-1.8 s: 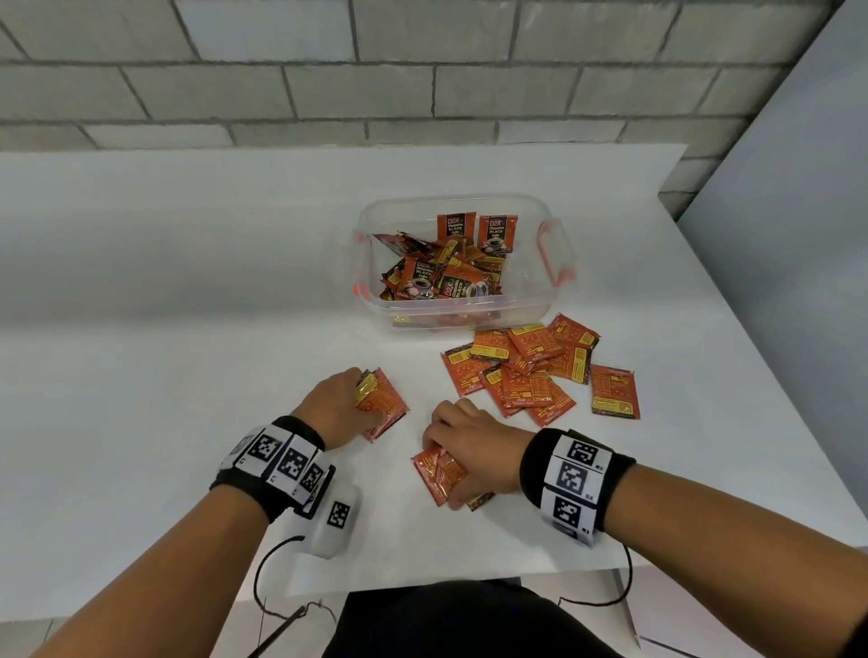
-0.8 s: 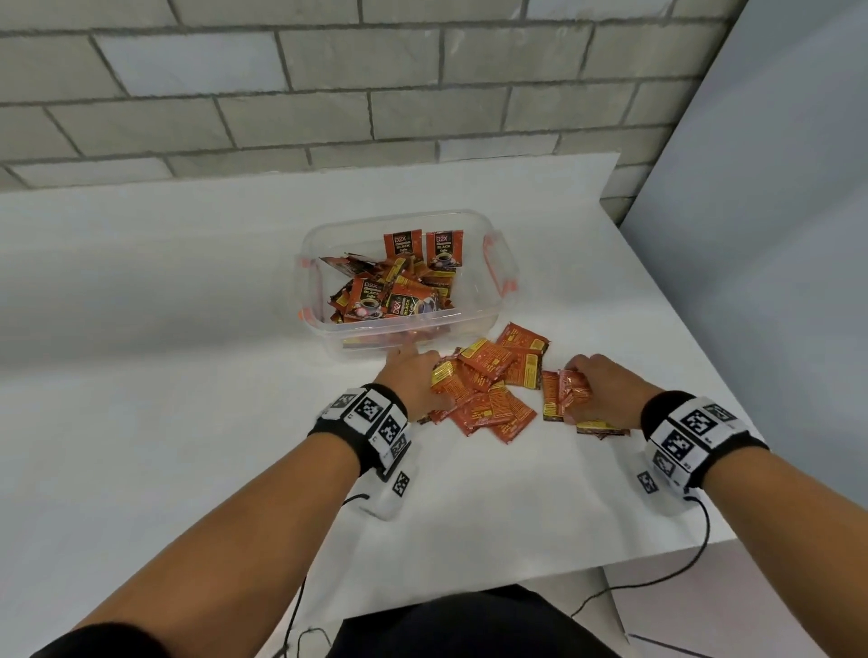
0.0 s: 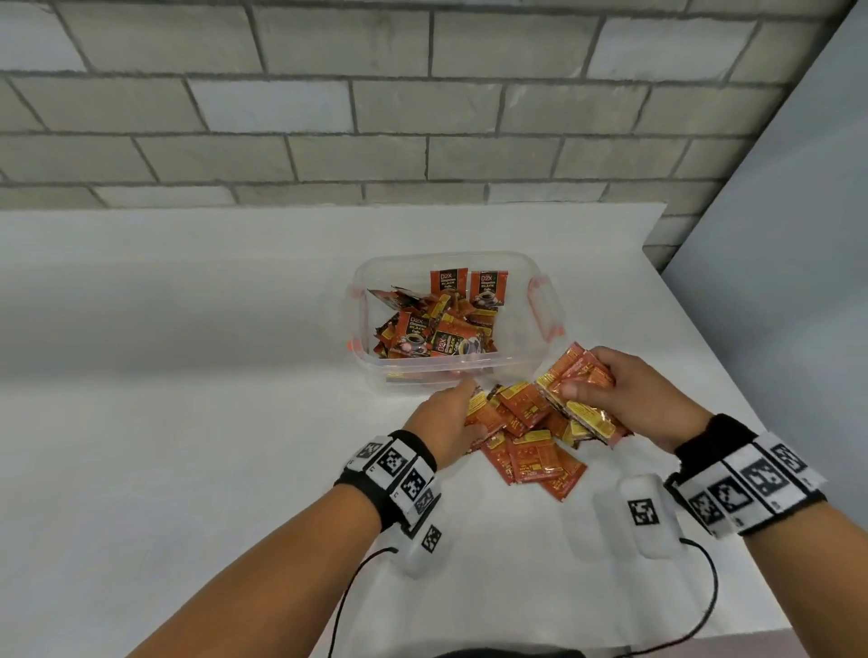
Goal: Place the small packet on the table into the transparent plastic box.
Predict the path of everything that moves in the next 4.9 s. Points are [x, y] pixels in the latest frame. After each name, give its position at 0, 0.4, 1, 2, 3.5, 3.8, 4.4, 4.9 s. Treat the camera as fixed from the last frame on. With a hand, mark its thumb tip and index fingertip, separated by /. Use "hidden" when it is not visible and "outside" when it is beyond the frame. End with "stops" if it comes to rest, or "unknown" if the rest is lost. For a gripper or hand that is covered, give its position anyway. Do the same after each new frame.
bunch of orange packets: [483, 414] [403, 306] [406, 337] stops
bunch of orange packets: [580, 389] [468, 295] [450, 322] stops
bunch of orange packets: hidden [458, 424] [458, 424] [451, 437] [525, 474] [511, 475] [489, 479] [512, 421]
bunch of orange packets: [534, 457] [534, 457] [534, 457] [526, 439] [574, 481] [586, 486] [570, 444] [583, 408]
left hand: [485, 426]/[479, 395] [413, 309]/[390, 283] [418, 338]/[411, 316] [448, 434]/[443, 418] [528, 483]/[505, 434] [501, 480]/[495, 426] [479, 484]/[471, 449] [517, 437]/[507, 377]
right hand: [558, 388]/[564, 376] [446, 288]/[465, 290] [494, 296]/[494, 286] [523, 426]/[518, 377] [555, 485]/[577, 460] [569, 491]/[584, 455] [557, 465]/[578, 431] [559, 411]/[584, 382]

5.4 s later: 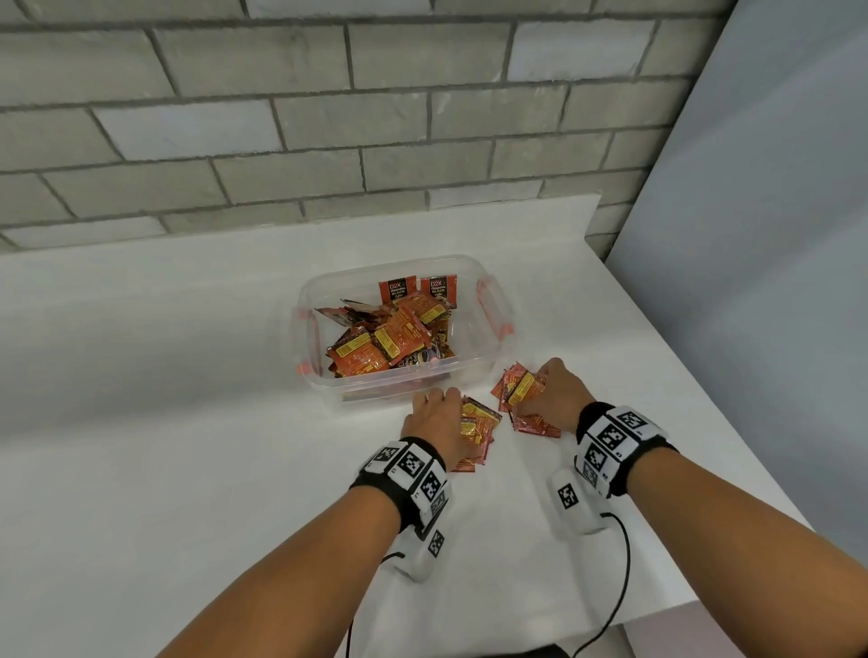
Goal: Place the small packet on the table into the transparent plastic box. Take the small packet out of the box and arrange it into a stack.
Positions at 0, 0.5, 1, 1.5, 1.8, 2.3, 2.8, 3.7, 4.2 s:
transparent plastic box with red latches: [401, 330] [401, 330] [401, 330] [401, 330] [405, 330] [411, 354] [446, 405] stops
bunch of orange packets: [475, 430] [459, 432] [345, 331] [395, 446] stops
bunch of orange packets: [525, 399] [517, 386] [383, 300] [387, 338] [387, 338] [387, 338] [387, 338] hidden hidden
small orange packet: hidden hidden [467, 426] [467, 426] [469, 425] [454, 388] [366, 390] [352, 395] [346, 376]
left hand: [480, 447]/[457, 401] [464, 440]/[445, 424] [363, 331]/[335, 311] [347, 326]/[302, 299] [330, 346]/[291, 311] [331, 387]/[289, 343] [361, 438]/[318, 388] [354, 429]/[324, 389] [357, 431]/[325, 389]
right hand: [512, 410]/[538, 380] [503, 379]/[513, 368] [366, 295]/[400, 273] [453, 376]/[459, 386] [467, 419]/[490, 388] [452, 376]/[445, 367] [367, 362]/[378, 336] [352, 394]/[357, 382] [353, 365]/[364, 371]

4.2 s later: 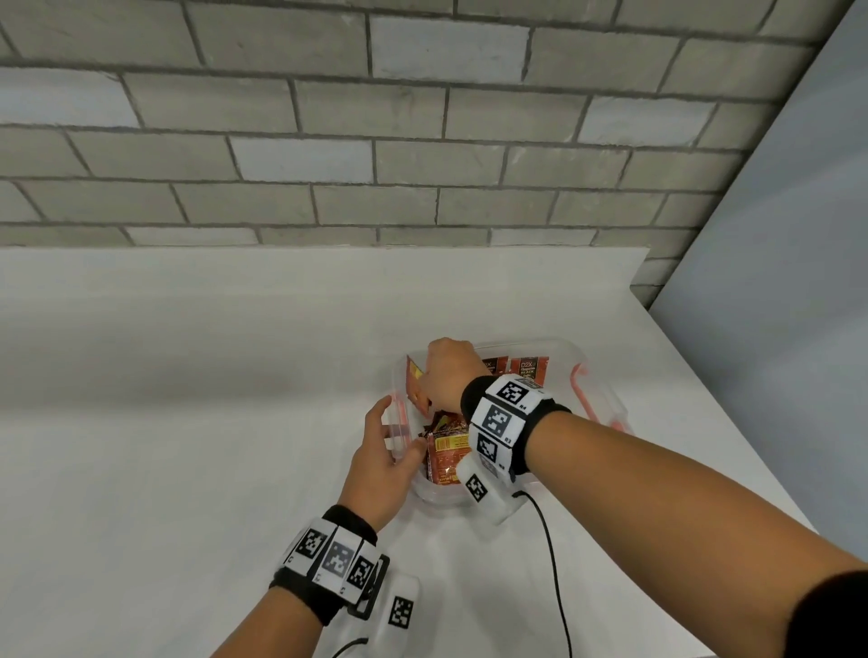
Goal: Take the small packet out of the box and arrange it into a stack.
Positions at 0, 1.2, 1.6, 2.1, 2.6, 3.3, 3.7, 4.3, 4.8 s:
small orange packet: [418, 384] [448, 371] [448, 371] hidden hidden hidden hidden hidden hidden
small bunch of orange packets: hidden hidden hidden [545, 406] [545, 406] [529, 410] [530, 422] [532, 427] [505, 369]
right hand: [423, 375]/[435, 382] [472, 398]/[476, 395] [521, 368]/[528, 372] [473, 380]/[487, 414] [534, 365]/[549, 388] [528, 383]/[534, 385] [524, 395]/[529, 391] [514, 410]/[525, 404] [507, 352]/[506, 353]

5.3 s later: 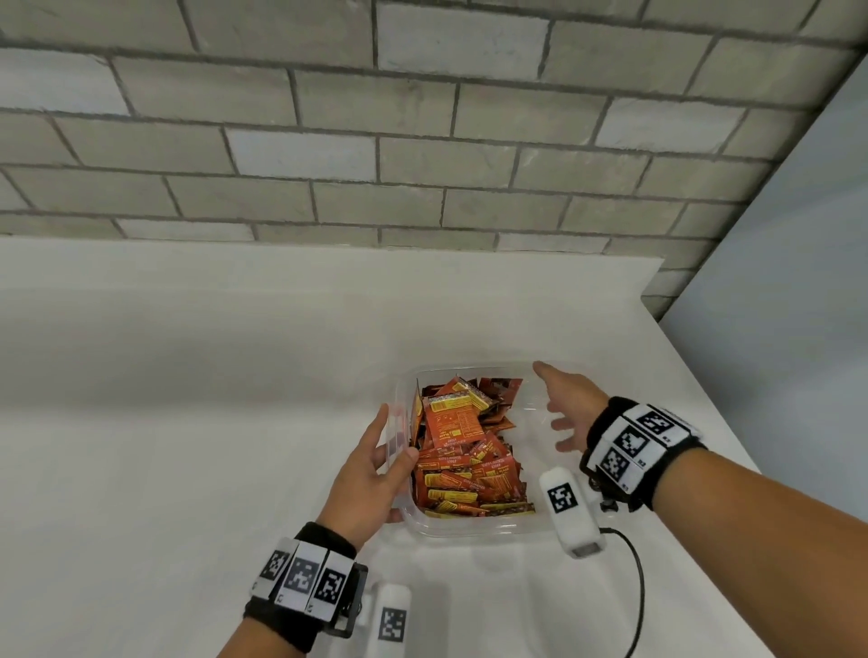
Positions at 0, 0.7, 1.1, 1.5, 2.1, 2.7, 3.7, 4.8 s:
small bunch of orange packets: [454, 417] [448, 420] [457, 423] [467, 423] [457, 421] [499, 445] hidden hidden
stack of orange packets: hidden hidden hidden hidden hidden hidden [478, 439] [475, 464]
right hand: [533, 361]/[548, 385] [475, 350]/[467, 403] [489, 403]/[485, 441] [492, 402]/[489, 448] [462, 388]/[468, 430] [508, 379]/[492, 421] [487, 448]/[491, 415] [467, 466]/[465, 436]

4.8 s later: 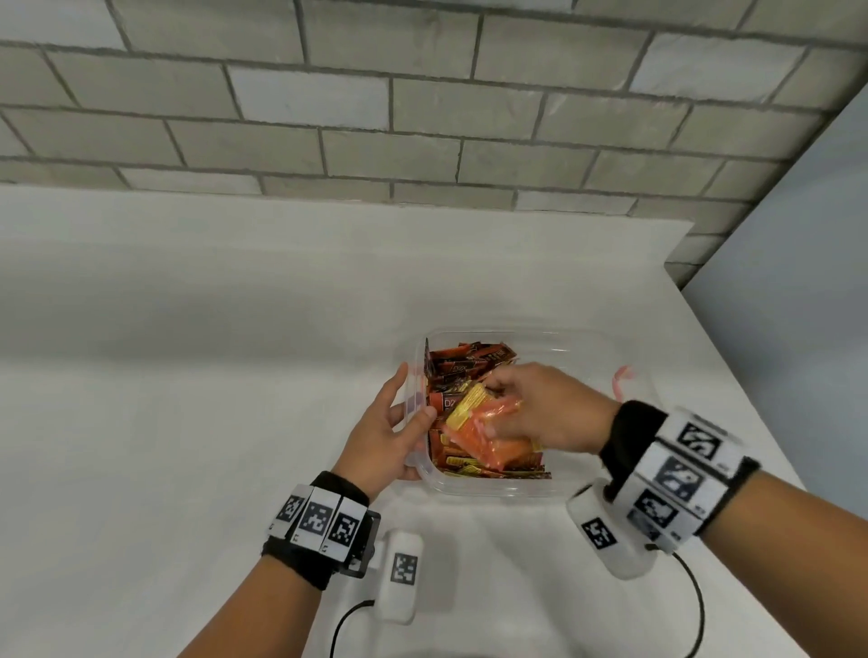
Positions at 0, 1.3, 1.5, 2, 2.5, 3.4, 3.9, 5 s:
stack of orange packets: [486, 426] [505, 366] [506, 341] [513, 355] [539, 350] [533, 375] [515, 377] [520, 383]
left hand: [432, 405]/[403, 359] [403, 353]/[394, 333] [464, 343]/[421, 294] [520, 373]/[519, 337] [552, 351]/[548, 335] [538, 376]/[561, 375] [525, 382]/[541, 371] [517, 378]/[540, 366]
right hand: [478, 428]/[477, 398] [506, 347]/[505, 328] [518, 322]/[512, 303] [517, 335]/[515, 313] [542, 357]/[525, 315] [534, 384]/[523, 311] [601, 310]/[596, 324] [534, 373]/[522, 349]

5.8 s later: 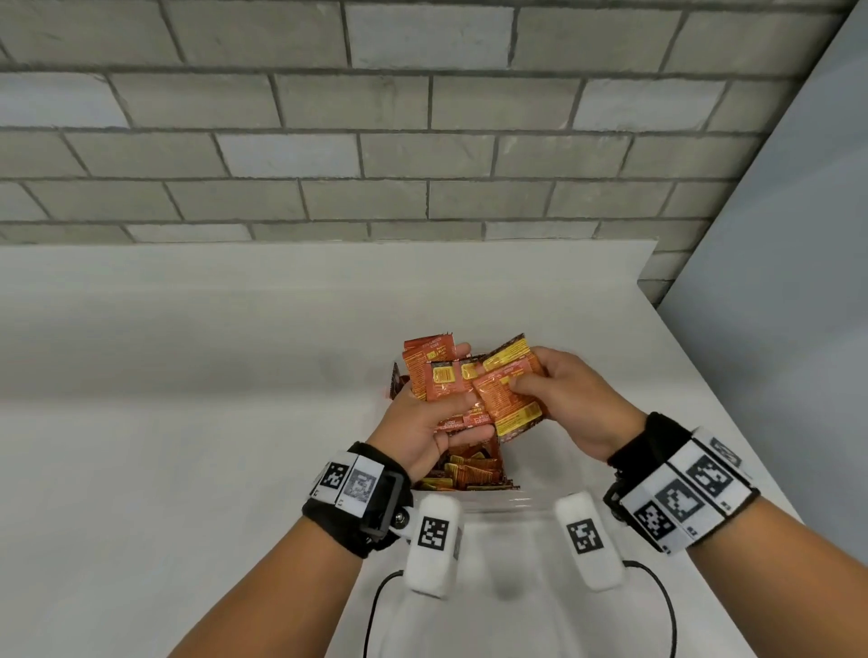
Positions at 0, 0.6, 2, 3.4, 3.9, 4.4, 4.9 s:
stack of orange packets: [475, 387] [488, 391] [507, 378] [505, 412] [510, 403] [507, 410] [511, 399]
left hand: [478, 398]/[475, 353] [483, 391]/[485, 370] [479, 332]/[524, 354] [539, 397]/[541, 386] [486, 373]/[534, 382] [514, 381]/[539, 382] [546, 384]/[541, 378]
right hand: [508, 379]/[491, 364] [516, 384]/[502, 370] [505, 371]/[491, 353] [480, 472]/[496, 344] [483, 457]/[491, 335] [479, 460]/[479, 361] [483, 450]/[487, 361]

